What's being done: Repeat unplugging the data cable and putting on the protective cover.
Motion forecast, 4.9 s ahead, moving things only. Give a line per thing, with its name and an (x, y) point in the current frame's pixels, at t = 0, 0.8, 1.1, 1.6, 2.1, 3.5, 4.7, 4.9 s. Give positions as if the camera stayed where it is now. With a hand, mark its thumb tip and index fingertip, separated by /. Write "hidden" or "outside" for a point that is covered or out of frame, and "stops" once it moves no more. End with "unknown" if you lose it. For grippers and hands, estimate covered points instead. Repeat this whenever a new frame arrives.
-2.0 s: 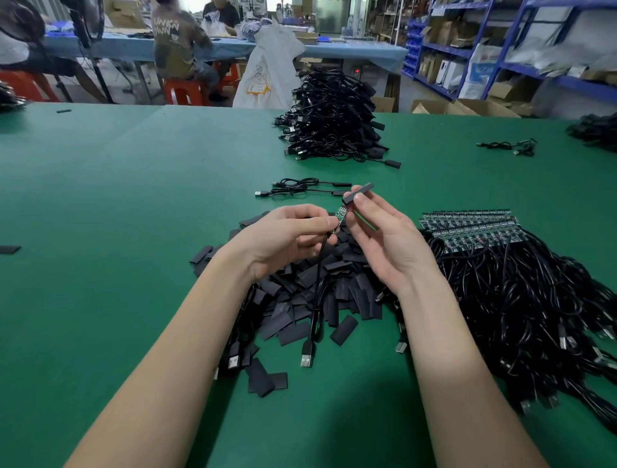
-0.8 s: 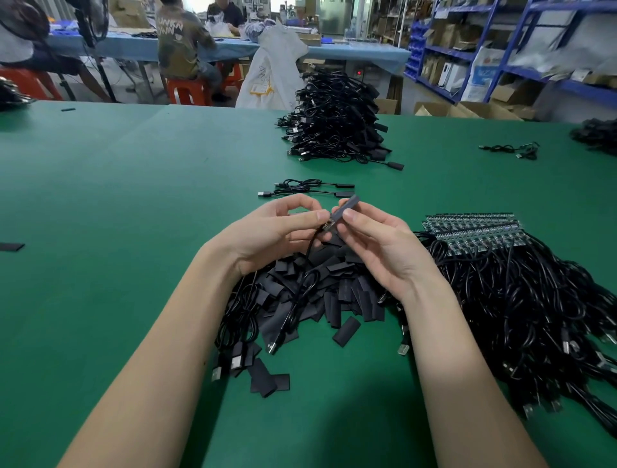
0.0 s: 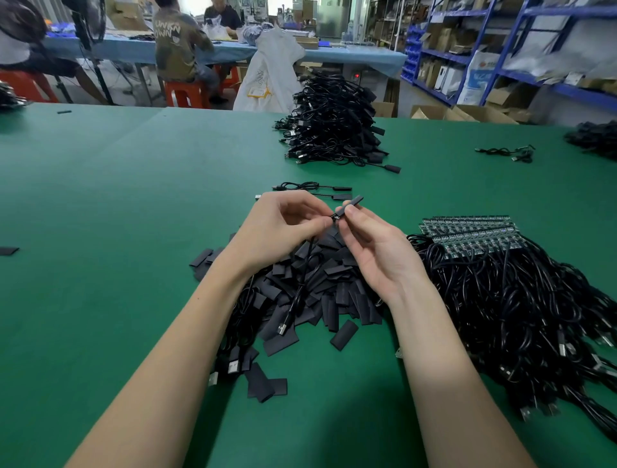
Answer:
black USB cable with small circuit board: (302, 282) (306, 281) (305, 281) (314, 270) (296, 182) (285, 199) stops
black protective sleeve: (348, 206) (345, 204) (344, 205) (360, 204) hidden (339, 197) stops
black USB cable with small circuit board: (245, 326) (245, 326) (245, 326) (245, 326) (245, 326) (245, 326) (257, 293) (259, 293)
black USB cable with small circuit board: (229, 333) (229, 333) (229, 333) (229, 333) (229, 333) (229, 333) (233, 302) (234, 302)
left hand: (330, 222)/(331, 218) (332, 224)/(328, 216) (330, 222)/(324, 216) (332, 231)/(330, 231) (322, 150)/(325, 154) (269, 216)/(272, 222) (309, 238)/(309, 233) (306, 237)/(311, 232)
right hand: (344, 211)/(341, 205) (344, 205)/(349, 185) (341, 206)/(346, 188) (359, 204)/(363, 190) (366, 206)/(358, 205) (327, 255)/(321, 249) (304, 232)/(309, 231) (313, 231)/(311, 226)

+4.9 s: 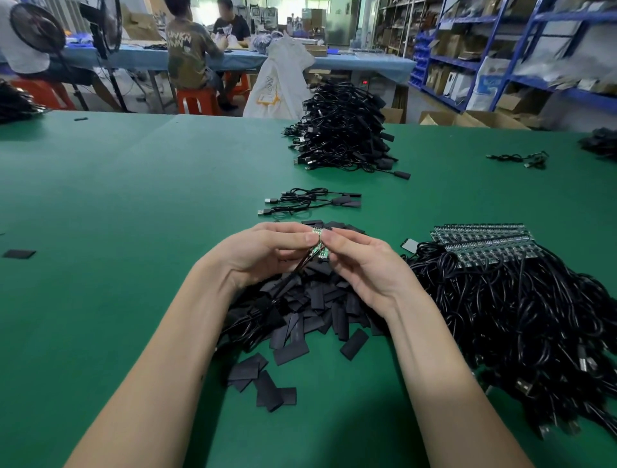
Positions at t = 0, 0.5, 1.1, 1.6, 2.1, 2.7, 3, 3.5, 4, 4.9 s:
black USB cable with small circuit board: (270, 301) (287, 303) (261, 309) (262, 308) (261, 308) (279, 302) (280, 301) (278, 301) (277, 300) (290, 288)
black protective sleeve: hidden hidden hidden hidden (325, 266) (359, 216) (362, 212) (353, 220) (346, 226) (353, 218)
left hand: (316, 244)/(321, 239) (290, 214)/(279, 210) (302, 243)/(296, 243) (305, 247)/(300, 245) (309, 249)/(305, 249) (335, 241)/(342, 248) (336, 243)/(342, 249) (336, 250)/(343, 254) (332, 245)/(339, 251) (337, 232)/(336, 232)
right hand: (324, 238)/(322, 234) (327, 232)/(332, 231) (310, 270)/(315, 263) (326, 277)/(317, 265) (328, 271)/(322, 265) (358, 221)/(356, 208) (359, 219)/(358, 207) (355, 225)/(350, 211) (346, 231)/(342, 218) (351, 221)/(351, 214)

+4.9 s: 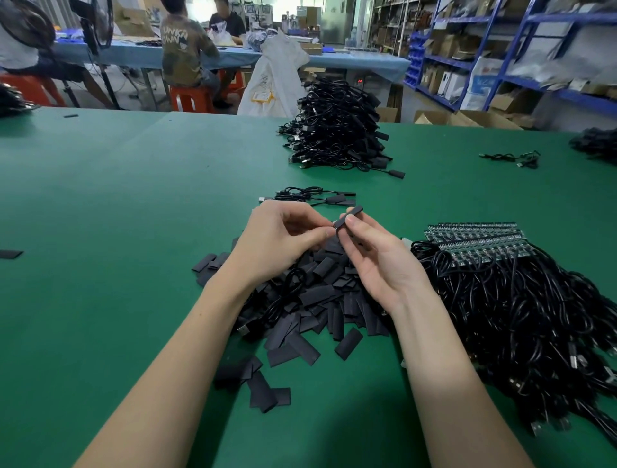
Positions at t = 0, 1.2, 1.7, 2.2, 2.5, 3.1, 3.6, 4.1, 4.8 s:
black USB cable with small circuit board: (284, 288) (290, 290) (288, 292) (291, 290) (290, 292) (278, 271) (302, 190) (293, 188) (293, 188)
black protective sleeve: (348, 217) (344, 214) (342, 216) (350, 218) (346, 219) (354, 206) (346, 177) (339, 194) (339, 194)
left hand: (331, 231)/(331, 231) (332, 230)/(329, 229) (328, 233)/(327, 236) (327, 238)/(326, 248) (326, 238)/(324, 249) (327, 211)/(326, 222) (325, 171)/(327, 170) (317, 207)/(315, 201) (291, 222)/(296, 225)
right hand: (346, 220)/(345, 213) (342, 216)/(348, 195) (338, 218)/(345, 200) (348, 220)/(355, 205) (343, 221)/(350, 205) (379, 205)/(370, 204) (366, 213)/(360, 209) (350, 219)/(340, 213) (337, 231)/(326, 232)

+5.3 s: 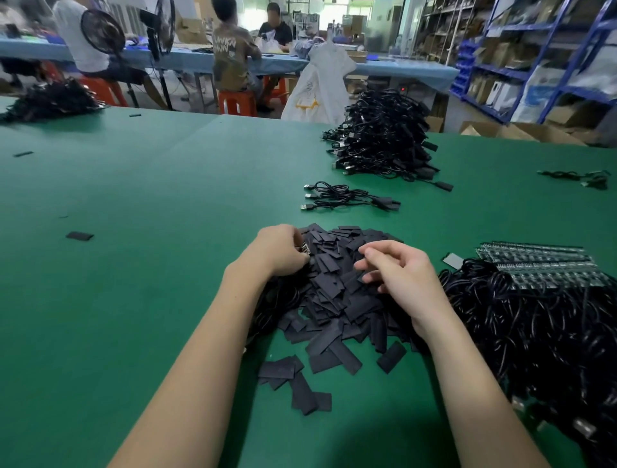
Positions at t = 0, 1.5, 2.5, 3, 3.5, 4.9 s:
black USB cable with small circuit board: (272, 299) (289, 286) (301, 293) (302, 298) (307, 294) (308, 290)
black protective sleeve: hidden (332, 273) (378, 240) (407, 228) (407, 229) (399, 233)
left hand: (306, 252)/(303, 245) (329, 234)/(327, 228) (360, 247)/(364, 243) (362, 256)/(367, 252) (371, 256)/(377, 252) (375, 258)/(372, 247)
right hand: (369, 249)/(359, 251) (320, 272)/(318, 259) (366, 251)/(378, 250) (400, 224)/(400, 222) (402, 226)/(398, 226) (396, 232)/(391, 229)

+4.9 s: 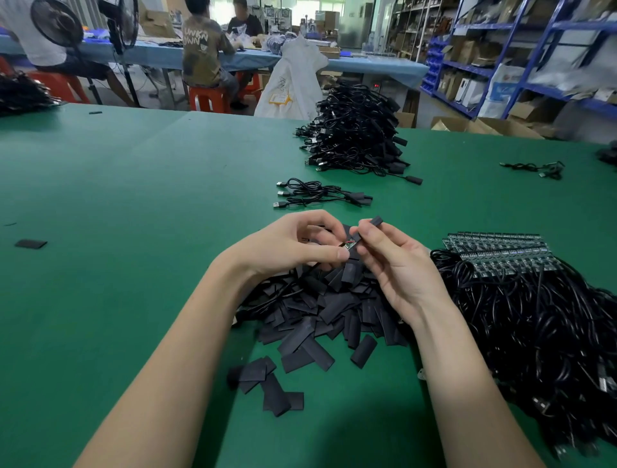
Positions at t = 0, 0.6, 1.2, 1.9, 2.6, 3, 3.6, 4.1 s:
black USB cable with small circuit board: (273, 290) (291, 287) (304, 287) (308, 293) (309, 292) (309, 292) (298, 279) (326, 184)
black protective sleeve: (366, 228) (369, 227) (376, 225) (374, 225) (376, 222) (375, 223) (366, 210) (368, 177)
left hand: (345, 253)/(342, 242) (348, 250)/(340, 247) (358, 240)/(353, 232) (360, 243)/(349, 237) (358, 239)/(351, 231) (359, 242)/(350, 235) (341, 229)/(338, 230) (348, 167)/(353, 170)
right hand: (364, 226)/(359, 223) (364, 225)/(363, 222) (374, 220)/(368, 220) (363, 224)/(362, 225) (369, 220)/(376, 205) (369, 220)/(376, 208) (397, 206)/(393, 200) (386, 218)/(375, 214)

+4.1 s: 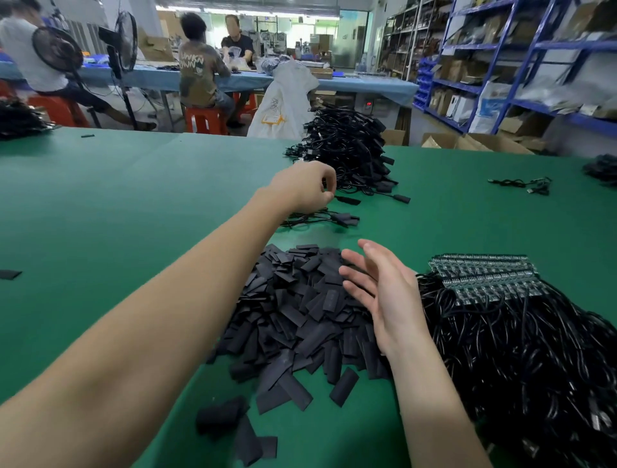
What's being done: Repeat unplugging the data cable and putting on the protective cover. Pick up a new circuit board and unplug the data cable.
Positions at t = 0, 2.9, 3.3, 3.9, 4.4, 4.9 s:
black protective sleeve: (348, 201) hidden (357, 224) stops
green circuit board panel with black cables: (495, 287) (470, 242) (466, 244) (499, 233) (514, 192) (472, 222)
left hand: (330, 191)/(334, 194) (445, 233)/(449, 234) (439, 230)/(437, 234) (439, 206)/(504, 259) (459, 224)/(498, 271) (421, 235)/(456, 252)
right hand: (365, 244)/(355, 240) (505, 208)/(490, 205) (509, 222)/(529, 228) (547, 204)/(573, 212) (585, 161)/outside (507, 208)/(514, 216)

